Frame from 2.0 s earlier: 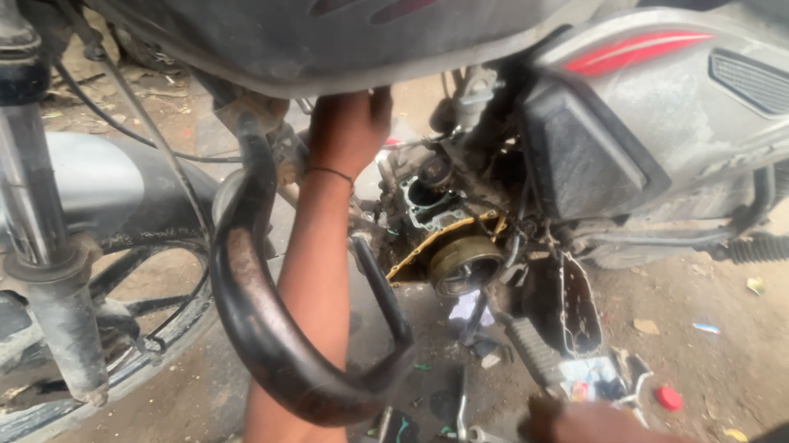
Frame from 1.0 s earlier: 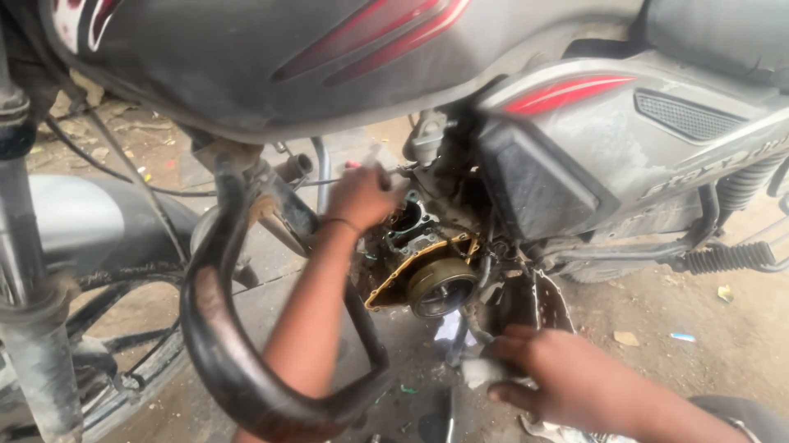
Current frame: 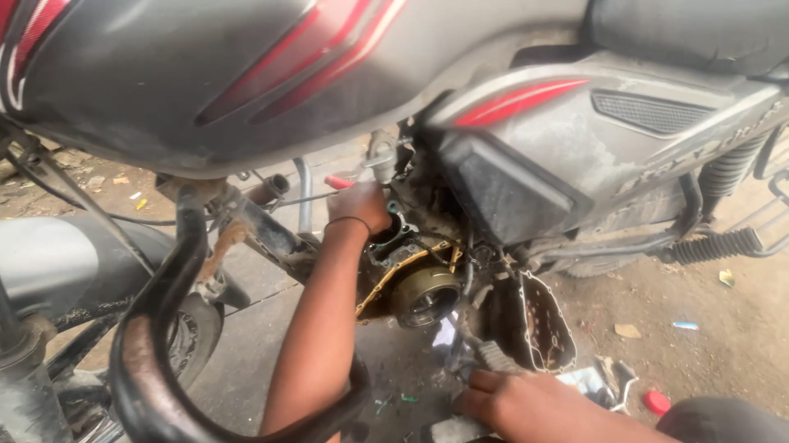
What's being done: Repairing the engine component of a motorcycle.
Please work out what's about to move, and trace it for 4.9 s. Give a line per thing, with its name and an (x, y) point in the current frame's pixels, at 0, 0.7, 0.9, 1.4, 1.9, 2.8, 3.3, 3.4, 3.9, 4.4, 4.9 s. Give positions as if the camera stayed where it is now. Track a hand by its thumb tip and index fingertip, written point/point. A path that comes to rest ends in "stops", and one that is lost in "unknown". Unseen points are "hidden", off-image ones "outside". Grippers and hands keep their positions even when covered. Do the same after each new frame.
flat metal scraper blade: (456, 429) (462, 429) (471, 428) (466, 385) (445, 285) hidden hidden hidden hidden hidden hidden
green gasket scrap: (393, 206) (389, 203) (370, 188) hidden hidden hidden hidden hidden hidden hidden hidden
left hand: (382, 217)/(379, 199) (370, 201)/(370, 197) (357, 184)/(360, 187) (394, 193)/(390, 189) (379, 205)/(384, 204) (361, 181)/(361, 169) (308, 165)/(314, 154) (300, 160)/(309, 149) (328, 188)/(335, 181) (355, 236)/(348, 206) (358, 231)/(351, 215)
right hand: (495, 423)/(468, 403) (492, 442)/(473, 410) outside/(477, 409) (497, 426)/(467, 372) (478, 317)/(448, 281) (419, 234)/(414, 232) (395, 230)/(390, 221) (389, 228)/(387, 220) (402, 241)/(400, 234) (394, 224)/(403, 228) (395, 227)/(401, 224)

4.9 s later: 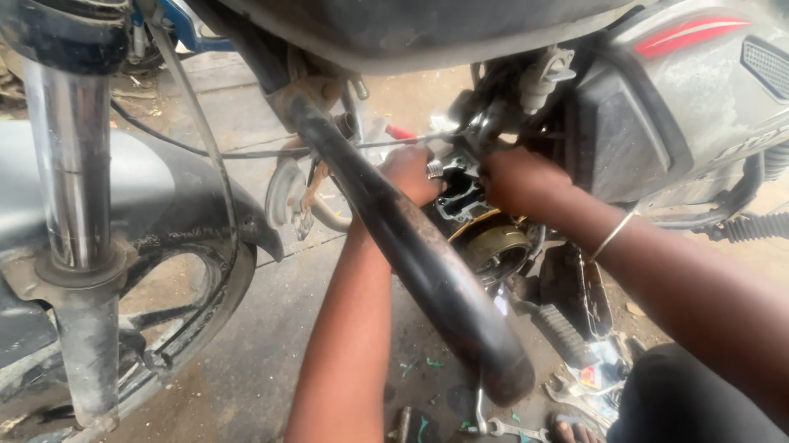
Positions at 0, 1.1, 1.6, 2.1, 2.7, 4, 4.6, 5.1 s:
left hand: (443, 185)/(429, 168) (448, 185)/(435, 165) (447, 185)/(432, 160) (446, 184)/(431, 161) (451, 190)/(437, 164) (446, 189)/(436, 164) (447, 190)/(436, 161) (439, 199)/(437, 139)

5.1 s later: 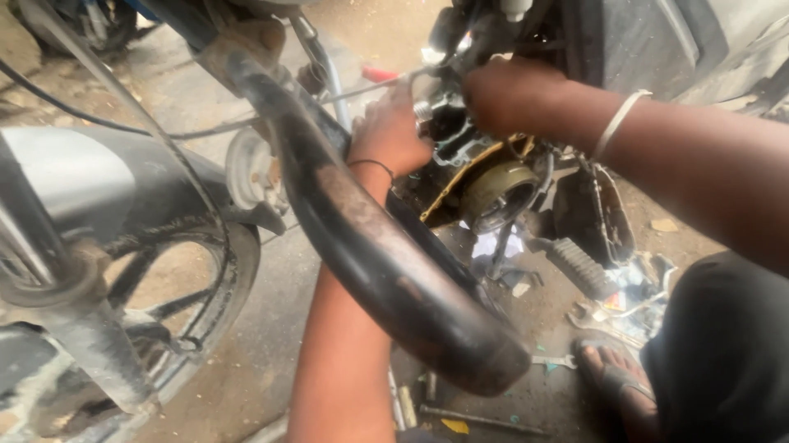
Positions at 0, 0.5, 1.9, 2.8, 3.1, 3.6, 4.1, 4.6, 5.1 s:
left hand: (424, 150)/(413, 80) (421, 141)/(411, 75) (425, 136)/(418, 103) (421, 135)/(411, 100) (423, 138)/(416, 104) (417, 137)/(412, 105) (427, 142)/(420, 105) (424, 147)/(415, 109) (426, 148)/(420, 113)
right hand: (486, 116)/(483, 120) (481, 121)/(482, 123) (482, 107)/(487, 117) (471, 125)/(475, 122) (486, 115)/(492, 118) (473, 125)/(473, 125) (491, 132)/(484, 129) (465, 124)/(475, 126) (458, 114)/(462, 120)

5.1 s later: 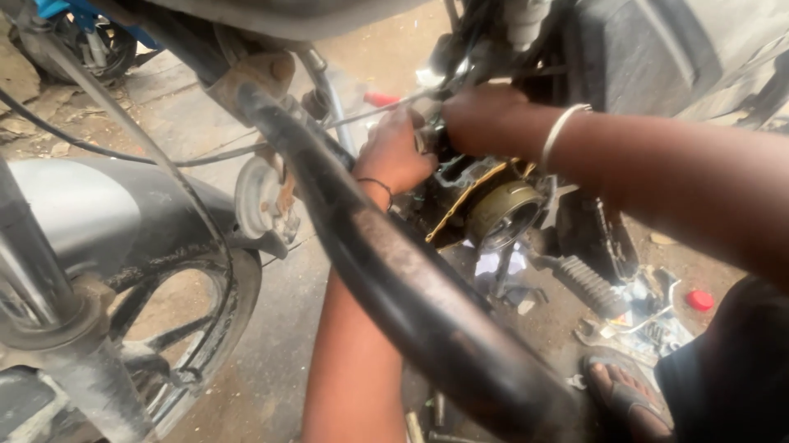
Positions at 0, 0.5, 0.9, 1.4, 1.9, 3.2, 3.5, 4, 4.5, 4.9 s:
engine piston: (424, 137) (423, 141) (418, 142) (417, 152) (416, 152) (413, 156) (411, 155) (413, 153) (410, 153) (411, 161)
left hand: (430, 165)/(423, 132) (429, 159)/(419, 122) (433, 151)/(414, 115) (423, 133)/(407, 100) (414, 127)/(398, 97) (409, 135)/(398, 101) (409, 136)/(398, 104) (407, 134)/(396, 104) (406, 136)/(398, 107) (408, 141)/(398, 109)
right hand: (460, 132)/(464, 138) (476, 140)/(485, 148) (486, 140)/(492, 146) (489, 136)/(494, 140) (478, 133)/(489, 142) (482, 141)/(468, 141) (475, 140)/(472, 140) (471, 138)/(464, 140) (473, 134)/(478, 141) (573, 234)/(549, 176)

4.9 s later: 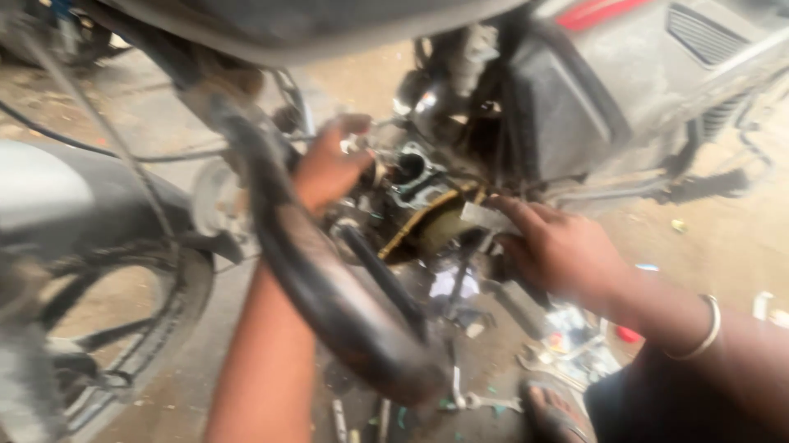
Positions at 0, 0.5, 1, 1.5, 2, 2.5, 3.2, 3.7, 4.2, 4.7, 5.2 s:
flat metal scraper blade: (489, 220) (469, 200) (449, 182) (432, 165) hidden hidden (482, 196) (529, 344) (496, 285) (463, 227) (430, 169)
engine piston: (374, 170) (384, 172) (386, 165) (387, 167) (371, 160) (387, 164) (388, 163) (398, 164) (393, 163) stops
left hand: (371, 151)/(365, 122) (388, 173)/(380, 144) (400, 175)/(385, 143) (383, 190)/(369, 136) (385, 182)/(367, 137) (383, 186)/(365, 132) (395, 186)/(371, 136) (404, 188)/(383, 133) (404, 188)/(377, 135) (390, 190)/(377, 149) (396, 189)/(375, 145)
right hand: (511, 244)/(494, 192) (539, 254)/(508, 211) (539, 315)/(482, 291) (463, 186)/(459, 184) (460, 186)/(451, 183) (469, 181)/(469, 181) (485, 201)/(487, 174) (511, 341)/(509, 333) (455, 184)/(454, 180) (450, 184)/(449, 182) (443, 181)/(441, 183)

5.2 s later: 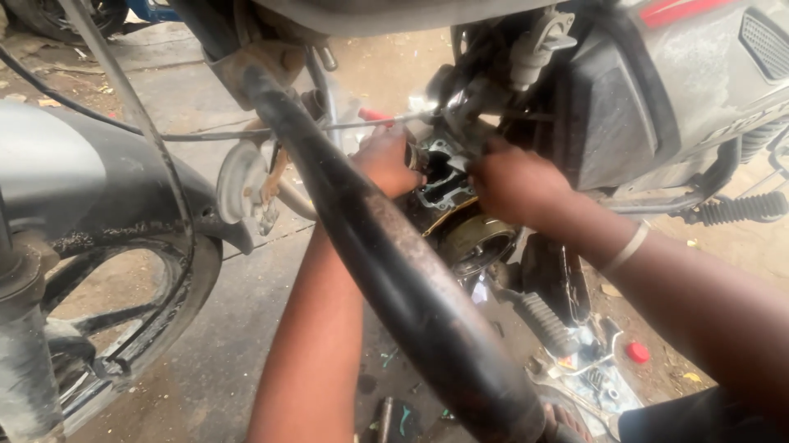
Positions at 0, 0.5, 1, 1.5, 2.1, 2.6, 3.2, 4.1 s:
right hand: (475, 178)/(470, 180) (477, 166)/(469, 160) (457, 158)/(451, 152) (465, 161)/(459, 162) (472, 159)/(470, 162) (468, 155)/(473, 159) (469, 165)/(467, 169) (465, 159)/(460, 158)

